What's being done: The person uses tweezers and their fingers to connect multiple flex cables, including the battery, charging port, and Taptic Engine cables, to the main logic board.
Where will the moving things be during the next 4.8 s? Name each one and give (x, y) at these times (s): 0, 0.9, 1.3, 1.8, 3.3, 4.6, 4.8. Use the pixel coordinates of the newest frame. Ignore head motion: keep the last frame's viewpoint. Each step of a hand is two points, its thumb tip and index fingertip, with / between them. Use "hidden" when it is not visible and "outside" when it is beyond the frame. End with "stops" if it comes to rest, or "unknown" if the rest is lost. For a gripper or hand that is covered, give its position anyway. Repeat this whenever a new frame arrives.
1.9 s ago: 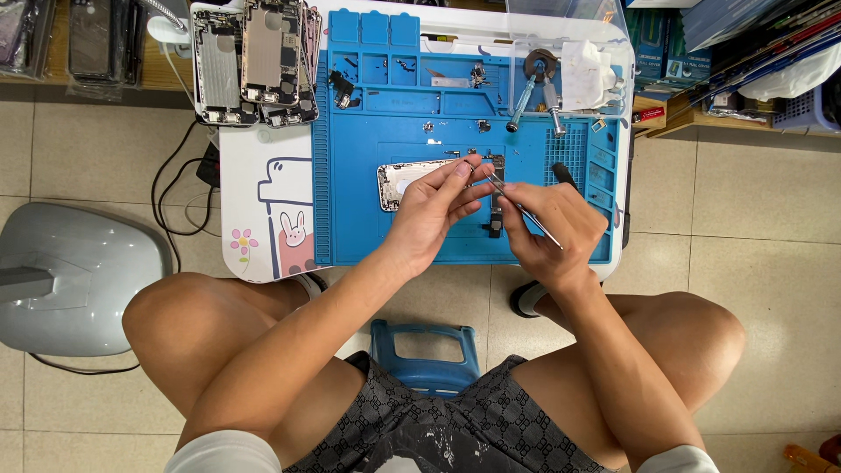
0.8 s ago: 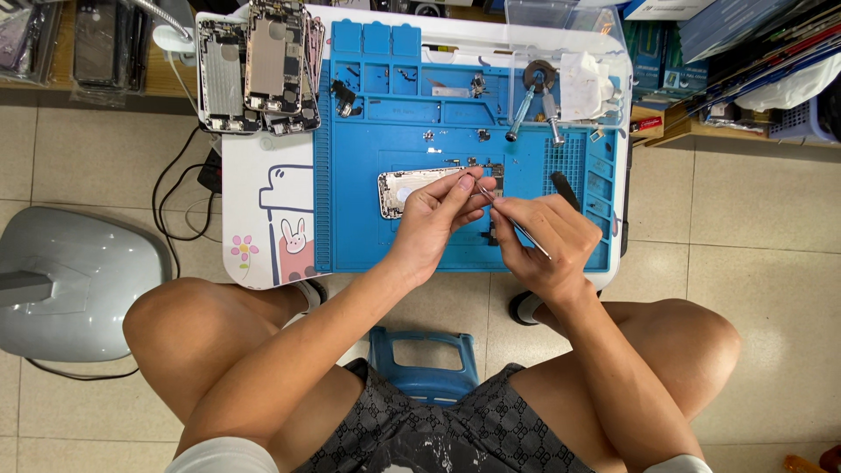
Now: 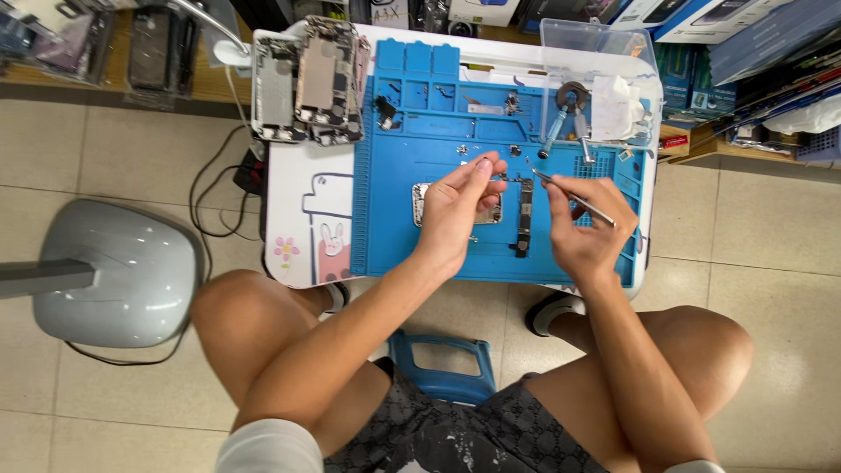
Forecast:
metal tweezers: (576, 198) (449, 120) (486, 128) (634, 177) (542, 177) stops
small phone component: (490, 160) (515, 188) (505, 185) (522, 190) (503, 167) stops
left hand: (485, 166)/(493, 153) (514, 192)/(522, 182) (505, 190)/(513, 177) (532, 200)/(532, 180) (508, 174)/(511, 157) stops
right hand: (554, 179)/(550, 180) (438, 116)/(431, 116) (463, 127)/(463, 118) (639, 211)/(617, 143) (545, 172)/(537, 172) stops

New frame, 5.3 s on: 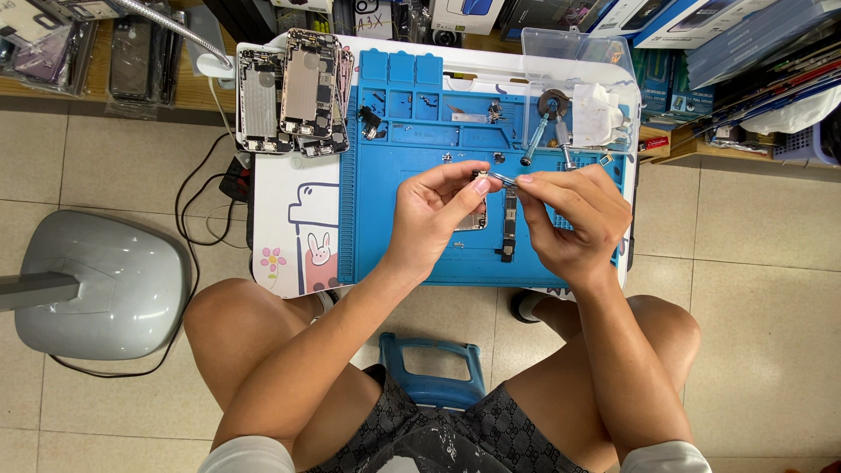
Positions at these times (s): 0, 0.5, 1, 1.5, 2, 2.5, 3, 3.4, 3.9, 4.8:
metal tweezers: (516, 185) (513, 185) (513, 184) (514, 182) (512, 180) (515, 179) (498, 163) (428, 134) (460, 123) (641, 123)
small phone component: (482, 175) (479, 173) (479, 174) (479, 173) (479, 173) (480, 173) (490, 188) (501, 200) (500, 202) (506, 195)
left hand: (489, 184)/(490, 162) (487, 180)/(487, 160) (487, 182)/(488, 161) (487, 182)/(488, 160) (485, 181)/(486, 160) (488, 183)/(489, 161) (498, 195)/(497, 174) (503, 208)/(508, 188) (506, 207)/(509, 188) (505, 201)/(513, 189)
right hand: (523, 179)/(513, 179) (518, 180)/(511, 180) (521, 179)/(511, 179) (522, 177)/(511, 178) (518, 180)/(511, 178) (520, 176)/(511, 175) (485, 156)/(480, 154) (423, 136)/(413, 133) (449, 123)/(445, 115) (631, 120)/(635, 110)

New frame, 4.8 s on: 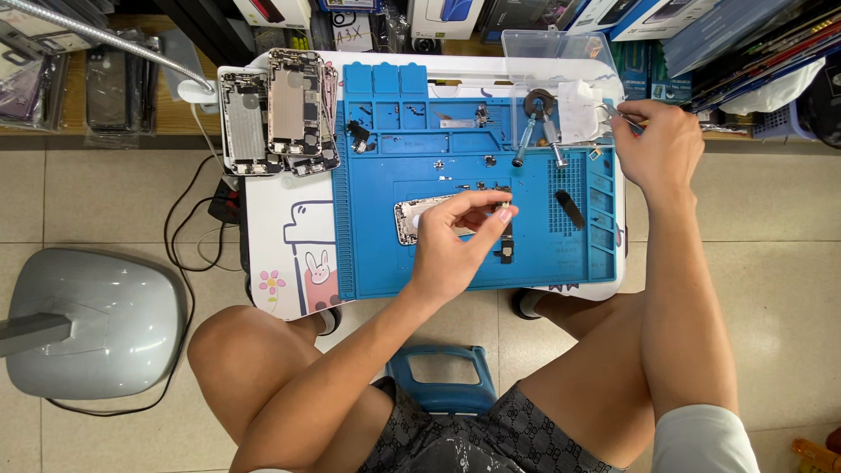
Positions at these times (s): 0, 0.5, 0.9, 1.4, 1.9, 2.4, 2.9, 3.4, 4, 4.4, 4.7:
metal tweezers: (628, 120) (627, 114) (581, 164) (543, 197) (541, 199) (536, 205) (565, 204) (537, 202) (528, 205) (515, 203) (526, 204)
small phone component: (506, 205) (499, 198) (493, 191) (491, 196) (492, 196) (492, 201) (484, 196) (486, 196) (484, 202) (478, 191) (476, 187)
white cleaning cloth: (580, 112) (582, 109) (515, 163) (501, 181) (503, 180) (502, 182) (500, 185) (504, 187) (496, 189) (482, 169) (487, 175)
left hand: (506, 212)/(512, 198) (504, 204)/(508, 188) (492, 198)/(498, 184) (496, 204)/(500, 184) (494, 206)/(498, 185) (490, 208)/(497, 194) (485, 204)/(492, 192) (492, 206)/(497, 187) (483, 210)/(494, 192) (475, 192)/(491, 178) (485, 195)/(485, 173)
right hand: (618, 117)/(621, 107) (619, 112)/(614, 101) (562, 160)/(554, 153) (533, 194)/(529, 193) (534, 195)/(531, 193) (530, 200)/(520, 203) (546, 199)/(546, 196) (531, 197)/(526, 198) (526, 204)/(512, 209) (514, 203)/(504, 191) (508, 199)/(499, 188)

